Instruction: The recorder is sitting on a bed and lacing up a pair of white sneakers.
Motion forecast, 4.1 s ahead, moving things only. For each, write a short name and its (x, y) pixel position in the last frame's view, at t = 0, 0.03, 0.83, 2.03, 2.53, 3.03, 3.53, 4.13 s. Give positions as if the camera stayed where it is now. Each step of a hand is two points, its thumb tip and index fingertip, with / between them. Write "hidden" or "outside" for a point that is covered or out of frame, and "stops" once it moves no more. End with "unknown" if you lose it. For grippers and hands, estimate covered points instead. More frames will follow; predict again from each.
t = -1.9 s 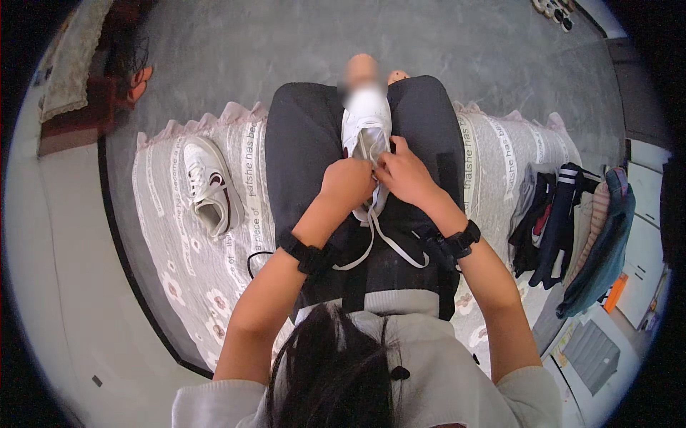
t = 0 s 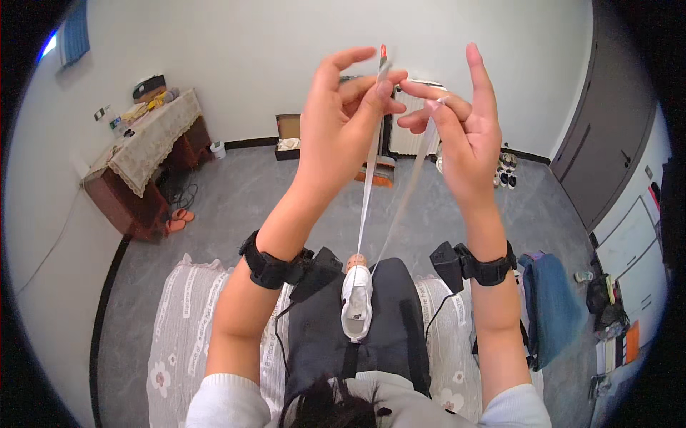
white shoelace: (370, 177) (371, 178) (345, 337) (364, 335) (367, 343) (368, 340) (369, 337) (369, 334)
left hand: (385, 85)/(371, 58) (386, 85)/(374, 60) (347, 305)/(341, 299) (352, 305)/(355, 294) (356, 308)/(352, 306) stops
right hand: (436, 104)/(432, 67) (438, 105)/(433, 68) (367, 288)/(367, 281) (365, 300)/(366, 295) (366, 299)/(369, 299) (368, 300)/(370, 298) (368, 304)/(370, 303) (364, 290)/(364, 281)

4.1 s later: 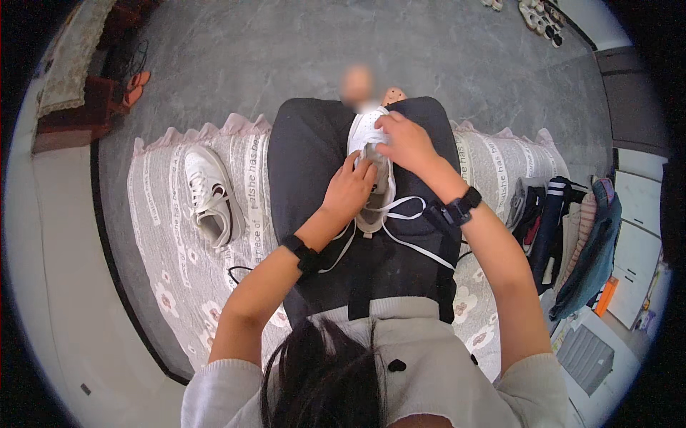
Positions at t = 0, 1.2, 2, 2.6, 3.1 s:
white shoelace: (386, 214) (386, 216) (383, 221) (381, 200) (419, 195)
right hand: (380, 146)/(380, 131) (381, 171)/(383, 170) (383, 199)/(385, 197) (381, 225)/(382, 220) (435, 200)/(440, 191)

